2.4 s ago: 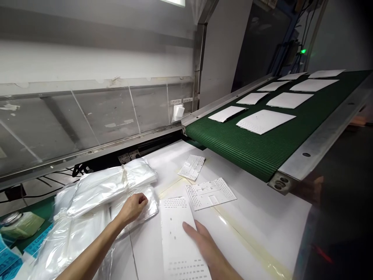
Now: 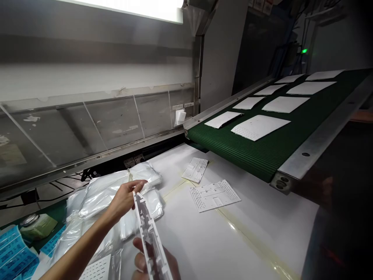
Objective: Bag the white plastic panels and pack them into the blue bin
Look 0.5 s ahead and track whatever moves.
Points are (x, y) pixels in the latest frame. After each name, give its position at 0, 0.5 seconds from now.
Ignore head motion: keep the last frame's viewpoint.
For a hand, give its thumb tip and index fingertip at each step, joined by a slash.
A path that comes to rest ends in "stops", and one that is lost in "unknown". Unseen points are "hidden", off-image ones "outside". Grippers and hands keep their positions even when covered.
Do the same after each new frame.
white slotted panel pair: (152, 237) (137, 236)
clear plastic bag: (143, 222) (133, 222)
left hand: (148, 182)/(149, 183) (134, 182)/(138, 182)
right hand: (160, 237)/(141, 246) (146, 229)/(132, 240)

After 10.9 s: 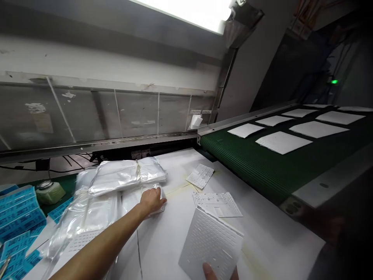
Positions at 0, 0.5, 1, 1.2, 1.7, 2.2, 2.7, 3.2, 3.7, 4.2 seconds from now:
white slotted panel pair: (194, 249) (207, 244) (196, 245) (192, 238) (163, 198) (168, 202) (186, 199) (171, 247) (168, 252) (167, 253)
clear plastic bag: (149, 201) (153, 202) (147, 200) (147, 200) (160, 220) (163, 224) (170, 221) (161, 225) (164, 231) (163, 231)
left hand: (164, 198)/(160, 195) (160, 196)/(157, 196) (153, 181)/(152, 186) (153, 183)/(151, 189) (162, 194)/(156, 203) (161, 193)/(155, 203) (161, 196)/(161, 193) (167, 193)/(168, 195) (155, 218)/(160, 204) (151, 222)/(145, 222)

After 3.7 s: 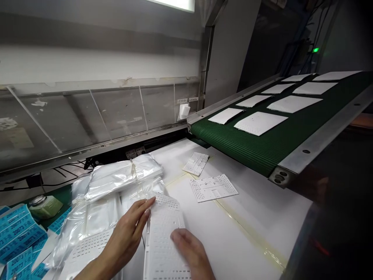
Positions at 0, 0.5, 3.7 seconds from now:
white slotted panel pair: (166, 240) (164, 241) (178, 235)
clear plastic bag: (160, 222) (158, 222) (171, 223)
left hand: (150, 211)/(154, 198) (145, 217)/(141, 218) (142, 274)/(145, 234)
right hand: (176, 234)/(171, 232) (171, 249)/(171, 219) (170, 263)/(180, 254)

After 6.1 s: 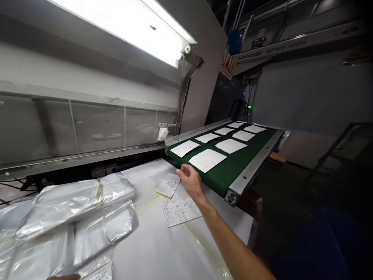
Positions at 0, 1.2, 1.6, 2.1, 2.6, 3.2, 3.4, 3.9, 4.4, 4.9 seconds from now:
white plastic panel: (207, 159) hidden (95, 266) (105, 248) outside (128, 254) (146, 235) (147, 244) (159, 250) (160, 253)
white plastic panel: (185, 148) (179, 147) (181, 146) (181, 142) (168, 170) (128, 250) (145, 234) (145, 244) (158, 249) (160, 250)
right hand: (180, 165)/(182, 161) (170, 157)/(176, 145) (178, 151)/(181, 148) (184, 147)/(184, 144) unknown

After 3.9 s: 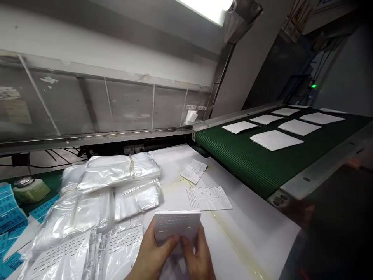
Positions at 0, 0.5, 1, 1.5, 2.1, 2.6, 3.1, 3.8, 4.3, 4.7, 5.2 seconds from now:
white plastic panel: (177, 226) (187, 234) (188, 238) (191, 240) (191, 240) (188, 224) (177, 217) (162, 208) (152, 201) (183, 212) (198, 221)
white plastic panel: (177, 228) (187, 234) (190, 236) (194, 239) (195, 239) (192, 223) (180, 216) (164, 208) (153, 201) (187, 213) (202, 222)
clear plastic bag: hidden (139, 195) (143, 195) (147, 196) (150, 196) (150, 196) (140, 193) (134, 189) (114, 172) (174, 242) (181, 236)
left hand: (179, 231)/(174, 219) (159, 194)/(158, 199) (158, 197)/(153, 198) (158, 196)/(153, 199) (157, 195)/(154, 203) (158, 193)/(153, 199) (147, 181)/(146, 184) (126, 177)/(127, 176) (95, 159)/(95, 154) (186, 234)/(185, 243) (182, 234)/(177, 231)
right hand: (185, 234)/(191, 215) (200, 225)/(198, 217) (198, 231)/(197, 217) (201, 232)/(199, 218) (202, 233)/(199, 217) (198, 213)/(190, 205) (183, 204)/(180, 198) (168, 199)/(169, 189) (158, 194)/(160, 185) (184, 243)/(182, 223) (201, 226)/(198, 213)

